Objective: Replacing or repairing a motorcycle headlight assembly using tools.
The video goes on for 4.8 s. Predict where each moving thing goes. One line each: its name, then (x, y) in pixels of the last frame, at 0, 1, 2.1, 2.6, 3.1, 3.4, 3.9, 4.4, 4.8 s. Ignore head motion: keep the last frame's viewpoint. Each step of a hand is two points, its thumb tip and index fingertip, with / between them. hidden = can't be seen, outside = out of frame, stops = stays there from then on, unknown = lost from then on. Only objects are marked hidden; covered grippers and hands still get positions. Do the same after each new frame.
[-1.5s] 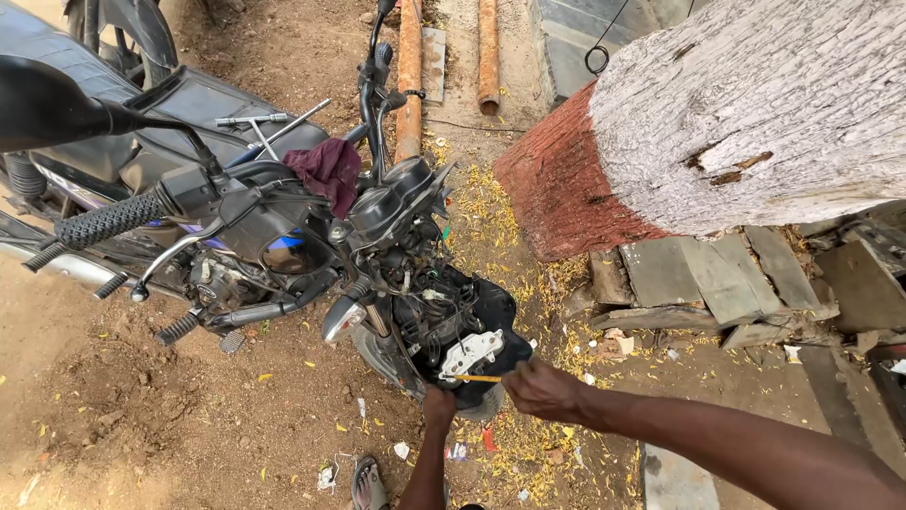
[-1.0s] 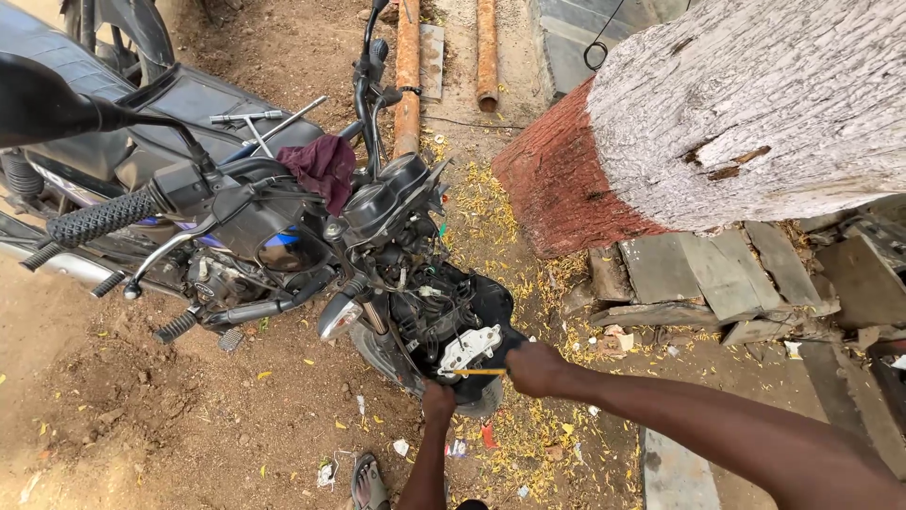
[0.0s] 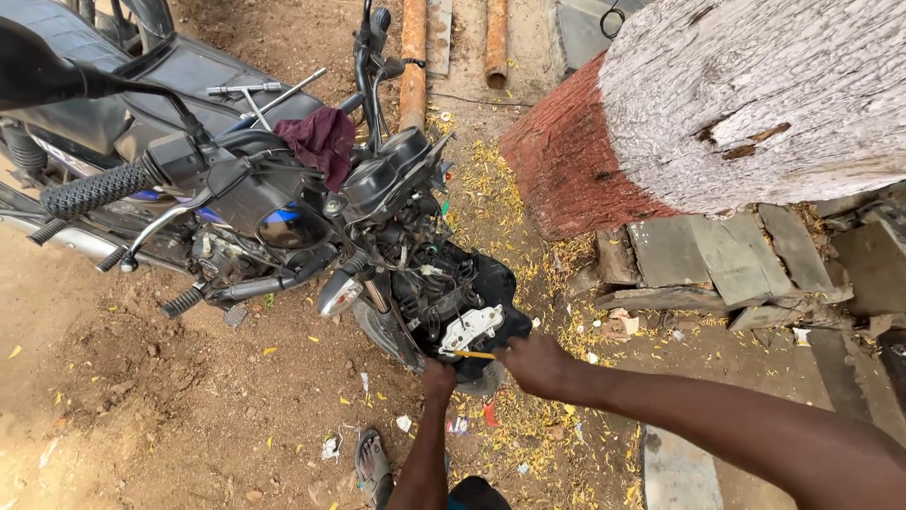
yellow screwdriver with green handle: (488, 356) (487, 368) (494, 363) (496, 366) (489, 357) (489, 352) (546, 387) (568, 383) (564, 370)
left hand: (448, 364)/(418, 353) (444, 376)/(416, 366) (443, 375)/(426, 372) (441, 377)/(424, 371) (439, 378)/(420, 371) (438, 373)/(426, 375) (448, 380)/(450, 365) (447, 382)/(442, 377) (452, 387)/(455, 372)
right hand: (524, 367)/(503, 349) (517, 386)/(530, 386) (529, 372)/(526, 362) (518, 373)/(522, 372) (520, 364)/(516, 353) (518, 350)/(522, 345) (571, 423)/(577, 411) (587, 428)/(587, 418) (590, 411)/(584, 403)

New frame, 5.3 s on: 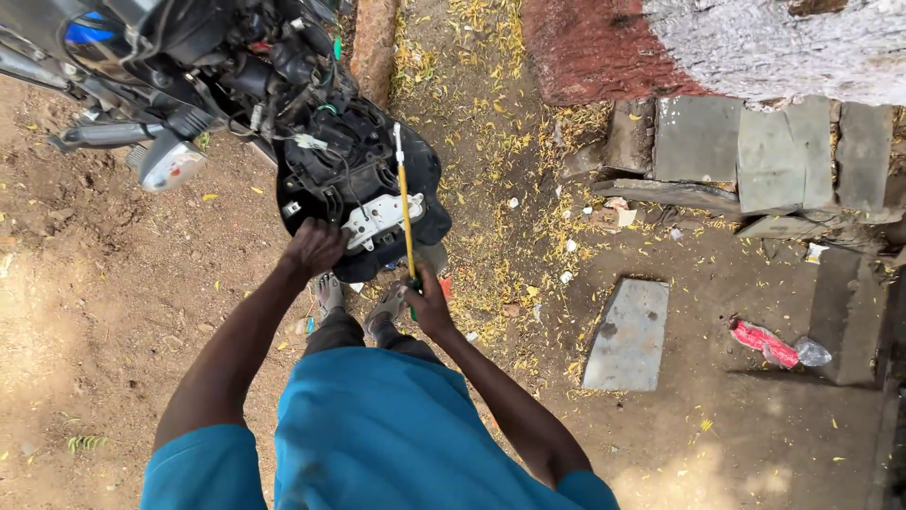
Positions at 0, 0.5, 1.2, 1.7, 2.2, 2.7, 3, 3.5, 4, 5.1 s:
yellow screwdriver with green handle: (408, 229) (354, 215) (358, 217) (417, 247) (411, 261) (417, 244) (422, 249) (431, 233) (448, 209) (435, 193)
left hand: (339, 243)/(342, 229) (340, 253)/(333, 250) (344, 248)/(352, 229) (346, 246)/(352, 230) (354, 221)/(343, 219) (325, 196)/(348, 191) (331, 215)/(337, 208) (380, 205)/(391, 220) (400, 205)/(395, 203) (406, 206)/(412, 199)
right hand: (402, 288)/(405, 270) (365, 256)/(369, 260) (371, 261)/(375, 249) (431, 301)/(426, 291) (427, 302)/(429, 292) (442, 284)/(447, 273) (449, 283)/(453, 270) (446, 247)/(452, 232) (459, 216)/(470, 202) (437, 213)/(456, 194)

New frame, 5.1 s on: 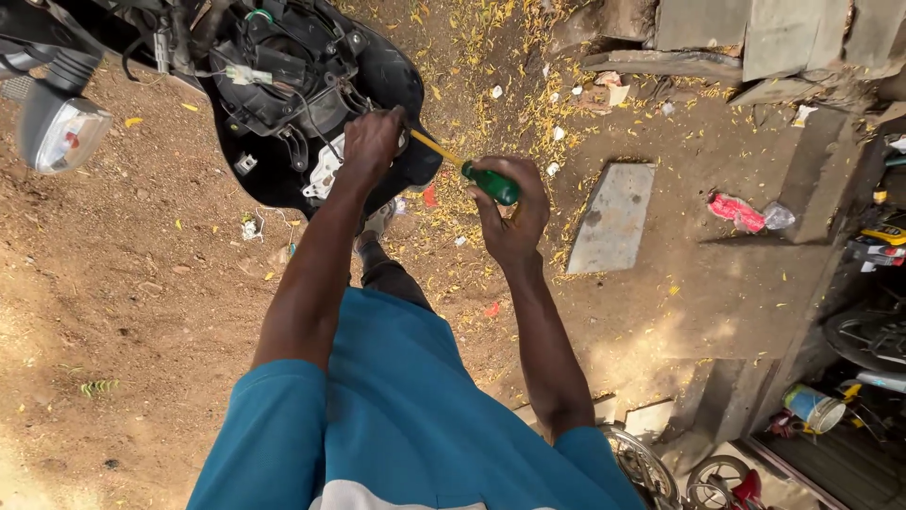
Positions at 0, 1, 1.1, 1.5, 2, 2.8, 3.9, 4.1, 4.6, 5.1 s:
yellow screwdriver with green handle: (457, 162) (442, 167) (441, 167) (445, 167) (439, 165) (439, 159) (478, 153) (469, 160) (453, 153) (476, 154)
left hand: (394, 135)/(400, 124) (394, 132)/(403, 109) (397, 132)/(400, 115) (409, 135)/(394, 114) (406, 133)/(397, 131) (412, 132)/(400, 133) (414, 132)/(405, 129) stops
right hand: (462, 187)/(488, 164) (481, 196)/(468, 207) (488, 180)/(472, 205) (485, 185)/(469, 213) (476, 185)/(466, 210) (499, 176)/(491, 209) (517, 176)/(525, 178) (512, 183)/(535, 187) (517, 188)/(523, 192) (504, 170)/(514, 167)

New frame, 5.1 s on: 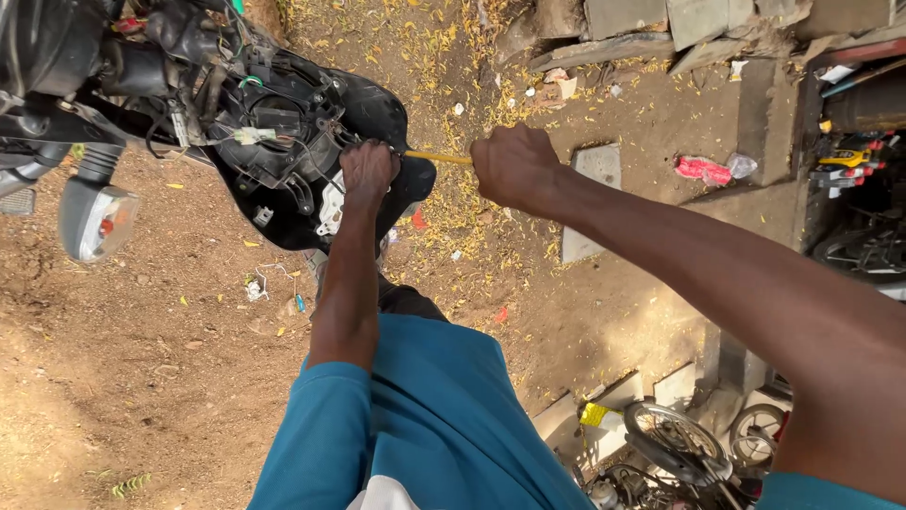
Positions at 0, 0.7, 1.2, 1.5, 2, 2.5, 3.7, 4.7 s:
yellow screwdriver with green handle: (453, 159) (428, 169) (427, 165) (444, 163) (442, 160) (417, 158) (436, 158) (428, 155)
right hand: (482, 167)/(490, 163) (463, 191)/(488, 186) (477, 177)/(494, 176) (481, 173)/(496, 175) (483, 172)/(499, 178) (452, 173)/(459, 159) (477, 176)/(502, 176) (476, 178)/(493, 168)

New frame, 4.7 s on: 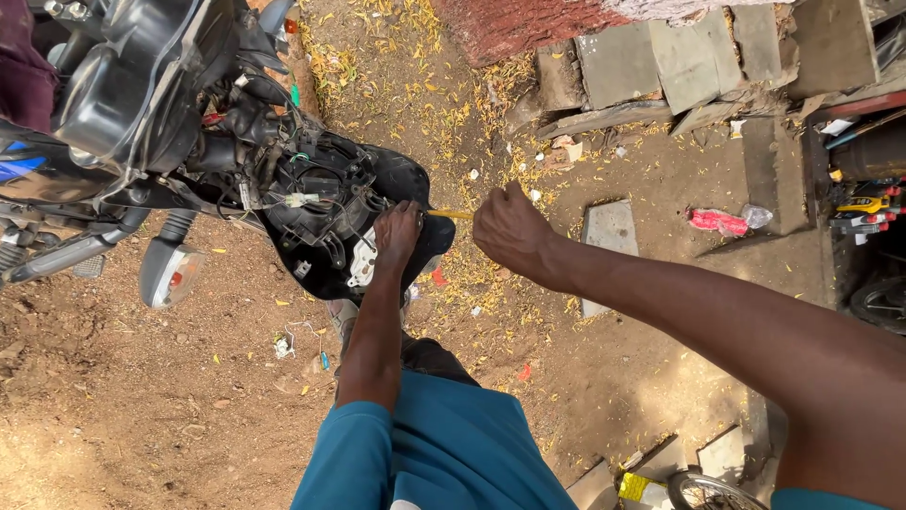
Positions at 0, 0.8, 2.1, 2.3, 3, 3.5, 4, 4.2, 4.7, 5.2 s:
yellow screwdriver with green handle: (459, 214) (439, 215) (481, 204) (480, 217) (473, 236) (470, 230) (467, 228) (466, 231) stops
small metal screws: hidden hidden (371, 206) (373, 210) (380, 223) (370, 225) hidden hidden hidden hidden
left hand: (418, 214)/(415, 208) (413, 210)/(411, 208) (369, 182)/(371, 194) (370, 177)/(389, 193) (353, 188)/(381, 172) (343, 183)/(374, 209) (438, 288)/(453, 302) (424, 276)/(437, 286) (408, 254)/(413, 268) (407, 256)/(411, 267)
right hand: (501, 232)/(517, 222) (473, 223)/(478, 214) (529, 212)/(531, 202) (524, 226)/(526, 215) (512, 243)/(515, 230) (509, 237)/(512, 225) (505, 236)/(507, 221) (505, 239)/(506, 222) (502, 243)/(502, 226) (498, 245)/(504, 231)

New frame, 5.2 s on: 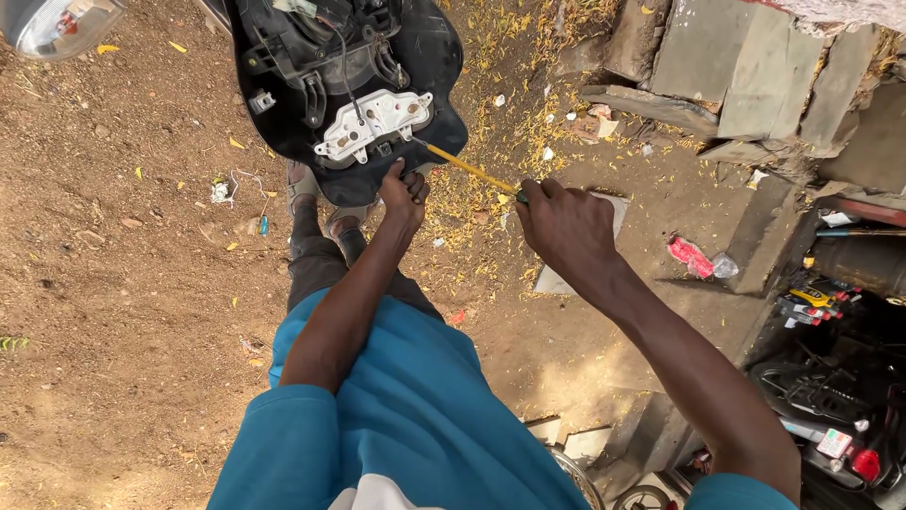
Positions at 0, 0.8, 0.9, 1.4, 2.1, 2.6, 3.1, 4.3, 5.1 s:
yellow screwdriver with green handle: (484, 176) (483, 178) (484, 178) (486, 180) (485, 178) (468, 183) (461, 174) (447, 172) (452, 175)
right hand: (519, 207)/(532, 193) (518, 209)/(531, 196) (517, 209)/(530, 195) (517, 209)/(531, 199) (516, 210)/(531, 200) (518, 221)/(510, 195) (503, 211)/(486, 181) (475, 201)/(476, 188) (470, 200)/(471, 195)

